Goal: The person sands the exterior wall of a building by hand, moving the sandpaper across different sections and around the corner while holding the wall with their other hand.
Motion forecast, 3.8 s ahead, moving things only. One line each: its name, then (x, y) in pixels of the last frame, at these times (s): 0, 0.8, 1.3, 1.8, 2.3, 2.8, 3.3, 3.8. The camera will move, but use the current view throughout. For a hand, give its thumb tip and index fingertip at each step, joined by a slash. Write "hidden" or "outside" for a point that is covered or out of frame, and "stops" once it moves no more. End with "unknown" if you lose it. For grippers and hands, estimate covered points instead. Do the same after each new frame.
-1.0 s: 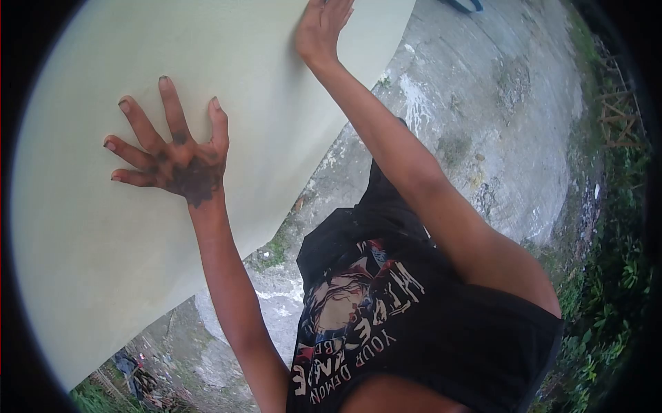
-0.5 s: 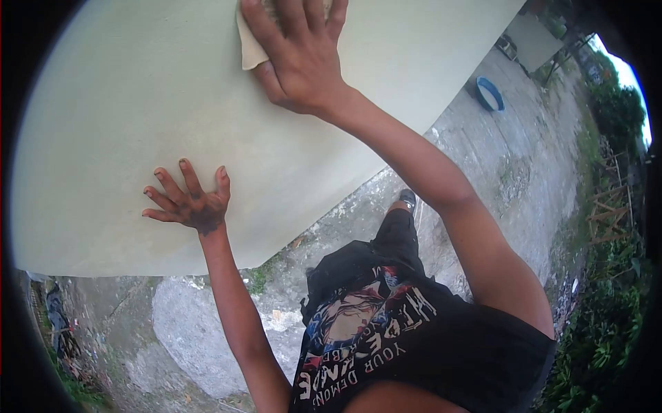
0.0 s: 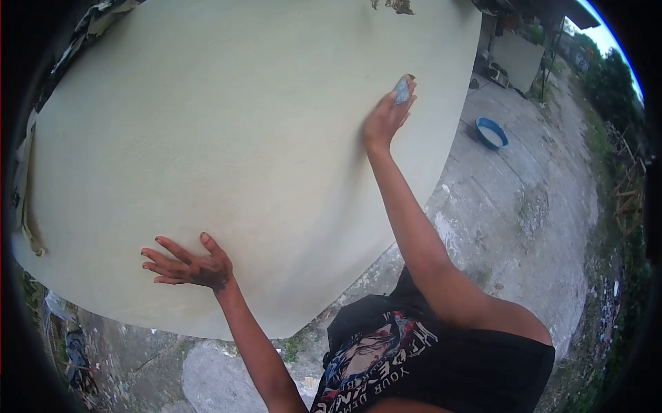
tan sandpaper sheet: (403, 89) (305, 33) (223, 121) (330, 148) (160, 292) (102, 189) (110, 218) (119, 242)
left hand: (202, 234)/(157, 238) (211, 248)/(173, 239) (142, 285)/(107, 288) (152, 296)/(114, 297) (153, 305)/(127, 298) (158, 310)/(137, 303) (177, 314)/(152, 303) (150, 307)/(125, 299)
right hand: (385, 92)/(405, 78) (288, 62)/(285, 19) (235, 154)/(193, 144) (315, 159)/(336, 134) (173, 290)/(145, 294) (105, 216)/(82, 197) (149, 320)/(119, 320) (134, 246)/(111, 256)

